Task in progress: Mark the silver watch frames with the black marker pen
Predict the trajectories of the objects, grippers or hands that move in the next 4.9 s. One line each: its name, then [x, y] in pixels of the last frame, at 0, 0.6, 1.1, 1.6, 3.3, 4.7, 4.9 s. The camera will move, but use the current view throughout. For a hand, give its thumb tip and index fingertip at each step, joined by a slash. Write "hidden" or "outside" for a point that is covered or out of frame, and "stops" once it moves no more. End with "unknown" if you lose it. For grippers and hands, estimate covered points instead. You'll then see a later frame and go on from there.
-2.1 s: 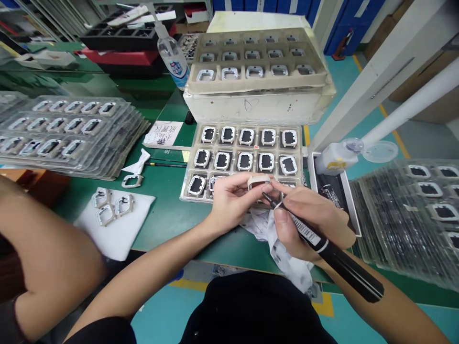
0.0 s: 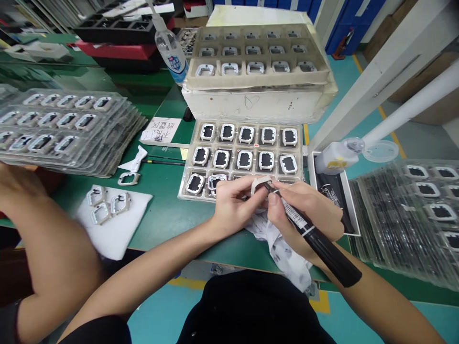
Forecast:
black marker pen: [313, 235] [319, 233] [322, 243] hidden [316, 221] hidden [324, 224]
silver watch frame: [262, 184] [261, 183] [258, 182] [255, 181] [109, 77] stops
purple-edged watch frame: hidden hidden hidden hidden hidden [191, 145] [202, 141]
left hand: [271, 190]/[273, 186] [273, 189]/[274, 184] [270, 192]/[274, 185] [278, 192]/[270, 195] [145, 85]/[134, 72] [181, 135]/[188, 125] [198, 149]/[197, 129]
right hand: [271, 197]/[272, 197] [272, 197]/[275, 198] [276, 203]/[272, 208] unknown

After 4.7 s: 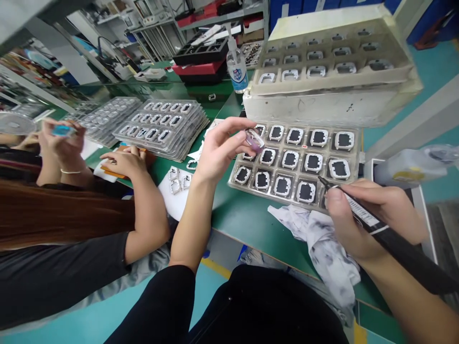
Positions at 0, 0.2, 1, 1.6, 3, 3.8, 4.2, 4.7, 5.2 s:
black marker pen: hidden [384, 233] [378, 231] [379, 232] [373, 229] [377, 232] [374, 231] [369, 226] [359, 221]
purple-edged watch frame: [253, 141] [262, 139] [276, 143] [276, 145] [265, 129] [258, 138] [248, 147] [209, 120] [212, 123]
left hand: [249, 133]/[252, 126] [259, 145]/[258, 129] [272, 159]/[271, 132] [269, 152]/[271, 130] [252, 127]/[256, 133] [244, 136]/[252, 123] [237, 136]/[247, 129] [202, 115]/[208, 112] [207, 117]/[210, 112]

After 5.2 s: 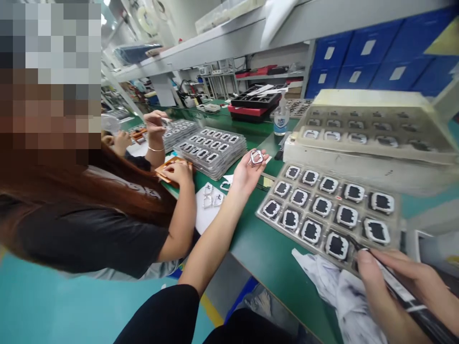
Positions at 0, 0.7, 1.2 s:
black marker pen: [409, 301] [423, 317] [419, 315]
purple-edged watch frame: [256, 158] [273, 164] [279, 166]
left hand: [253, 153]/[257, 149] [269, 158]/[273, 156] [274, 159]/[279, 156]

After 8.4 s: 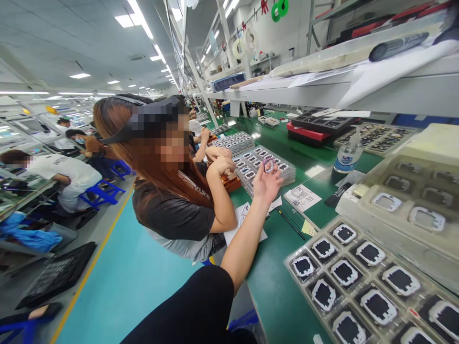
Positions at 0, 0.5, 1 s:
left hand: [261, 163]/[272, 167] [272, 161]/[276, 172] [263, 162]/[279, 159]

